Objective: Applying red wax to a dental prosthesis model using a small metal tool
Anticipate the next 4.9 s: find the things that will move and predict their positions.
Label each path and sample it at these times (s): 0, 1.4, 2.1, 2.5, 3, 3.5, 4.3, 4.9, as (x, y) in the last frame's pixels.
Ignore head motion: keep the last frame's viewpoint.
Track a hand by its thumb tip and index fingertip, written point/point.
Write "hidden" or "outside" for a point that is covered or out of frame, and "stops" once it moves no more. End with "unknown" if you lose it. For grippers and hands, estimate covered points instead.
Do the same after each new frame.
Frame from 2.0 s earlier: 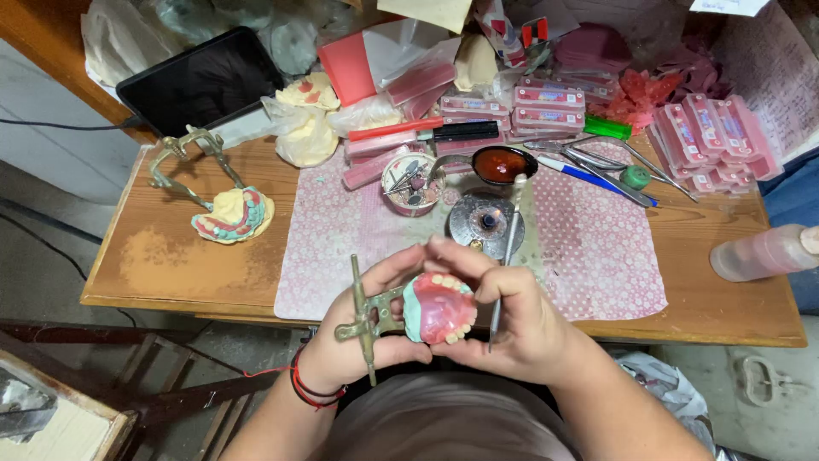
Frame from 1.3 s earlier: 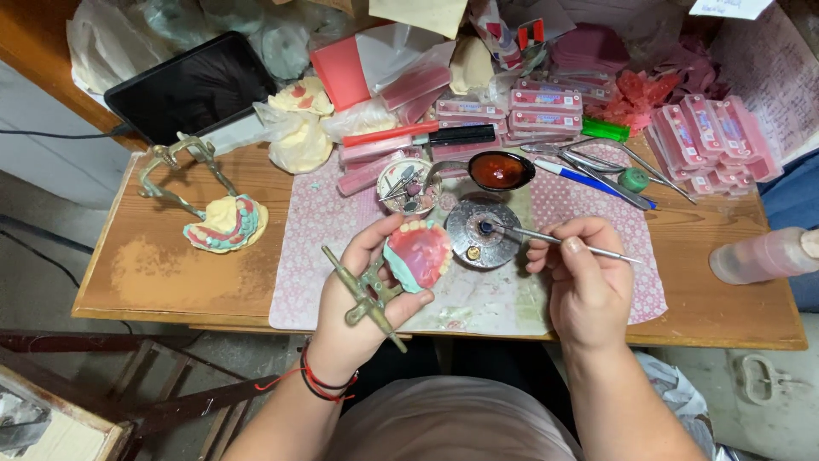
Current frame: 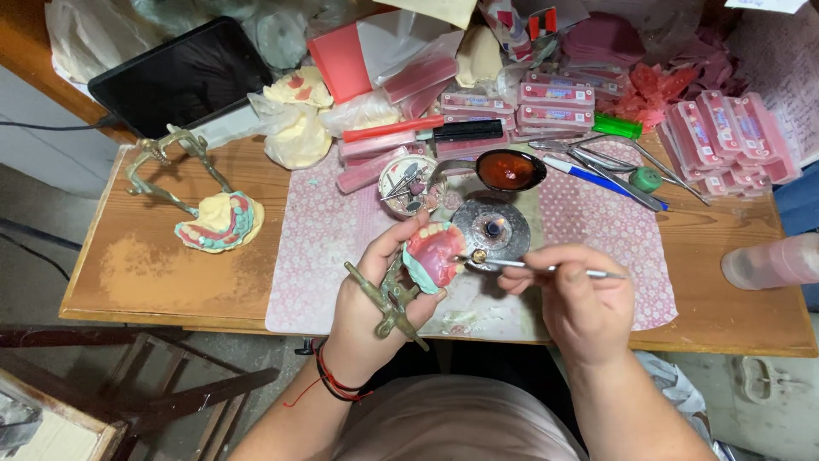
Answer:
thin metal wax spatula: (543, 268) (583, 214) (544, 269) (540, 277) (533, 287) (530, 287) (522, 291) (583, 214)
right hand: (566, 268)/(534, 259) (604, 209)/(576, 201) (568, 271)/(537, 261) (557, 280)/(526, 269) (549, 295)/(520, 286) (544, 301)/(518, 287) (537, 305)/(512, 288) (600, 209)/(576, 204)

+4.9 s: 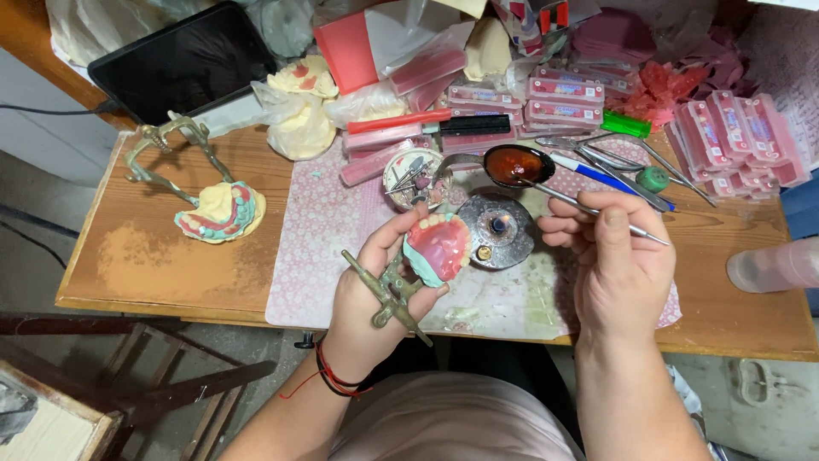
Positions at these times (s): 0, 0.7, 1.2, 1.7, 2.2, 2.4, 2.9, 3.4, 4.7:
thin metal wax spatula: (594, 213) (533, 273) (535, 282) (542, 285) (591, 214) (594, 214) (530, 284) (536, 293) (536, 297)
right hand: (612, 208)/(586, 202) (551, 281)/(524, 269) (551, 291)/(525, 280) (564, 295)/(536, 281) (609, 209)/(586, 204) (610, 210)/(587, 204) (543, 296)/(520, 284) (551, 303)/(524, 293) (551, 306)/(524, 293)

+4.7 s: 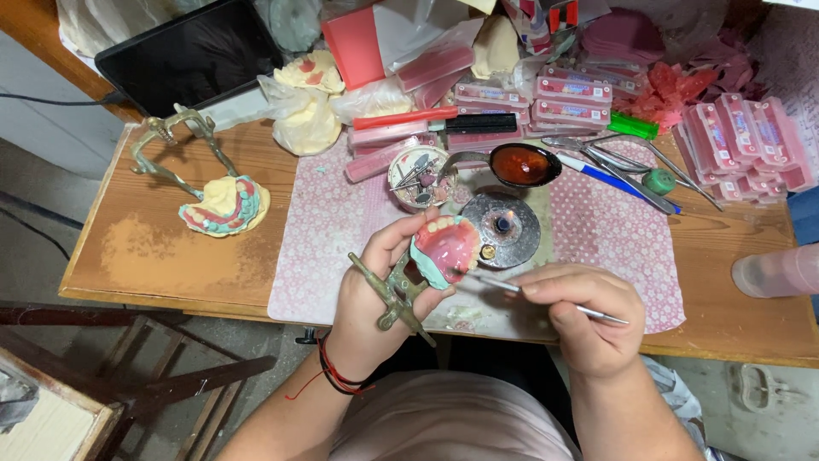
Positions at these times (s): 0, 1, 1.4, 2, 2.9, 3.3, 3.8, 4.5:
thin metal wax spatula: (541, 296) (608, 213) (606, 210) (545, 276) (544, 287) (537, 300) (532, 296) (537, 300)
right hand: (557, 305)/(530, 293) (630, 210)/(605, 205) (629, 208)/(603, 202) (565, 282)/(540, 274) (561, 301)/(534, 286) (553, 313)/(526, 300) (548, 314)/(520, 295) (553, 317)/(527, 300)

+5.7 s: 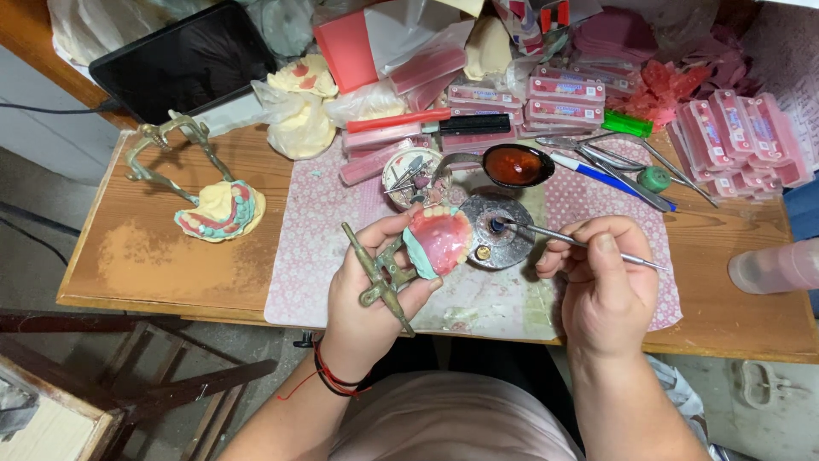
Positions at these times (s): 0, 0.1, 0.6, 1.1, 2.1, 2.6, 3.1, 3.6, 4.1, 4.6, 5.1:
thin metal wax spatula: (578, 245) (579, 245) (580, 245) (539, 290) (529, 296) (528, 304) (522, 306) (517, 299) (535, 287) (542, 285) (574, 246)
right hand: (599, 237)/(583, 239) (598, 236)/(583, 240) (596, 238)/(583, 241) (555, 308)/(526, 292) (541, 313)/(514, 290) (541, 322)/(509, 302) (530, 326)/(501, 300) (525, 320)/(503, 291) (542, 301)/(521, 278) (550, 297)/(526, 277) (599, 237)/(571, 238)

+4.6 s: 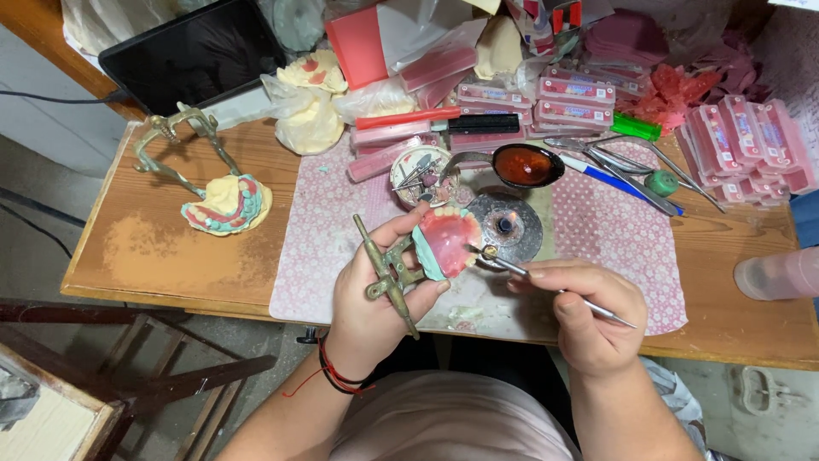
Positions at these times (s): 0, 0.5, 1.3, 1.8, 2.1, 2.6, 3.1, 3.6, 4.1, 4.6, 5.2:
thin metal wax spatula: (552, 286) (584, 248) (587, 249) (610, 218) (610, 222) (544, 302) (526, 325) (517, 335) (541, 299) (540, 301) (524, 297)
left hand: (447, 288)/(419, 217) (440, 277)/(404, 216) (444, 277)/(414, 216) (448, 286)/(410, 230) (444, 285)/(401, 252) (442, 284)/(397, 250) (441, 282)/(394, 246) stops
right hand: (560, 298)/(535, 277) (609, 238)/(581, 239) (614, 241)/(584, 240) (628, 206)/(604, 208) (633, 216)/(609, 212) (554, 317)/(534, 301) (529, 338)/(515, 322) (513, 359)/(503, 331) (554, 319)/(531, 294) (551, 318)/(526, 295) (541, 312)/(516, 298)

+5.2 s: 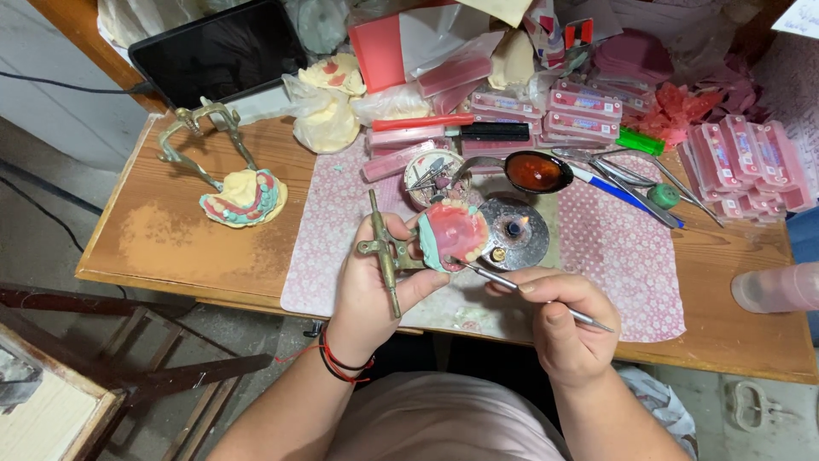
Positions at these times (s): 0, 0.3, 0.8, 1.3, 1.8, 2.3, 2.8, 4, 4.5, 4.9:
thin metal wax spatula: (534, 295) (534, 295) (534, 302) (531, 307) (531, 300) (524, 303) (541, 307) (591, 248) stops
right hand: (551, 309)/(526, 295) (548, 311)/(525, 297) (553, 315)/(527, 306) (548, 320)/(521, 311) (547, 316)/(522, 302) (535, 323)/(515, 300) (559, 320)/(533, 308) (618, 244)/(591, 242) stops

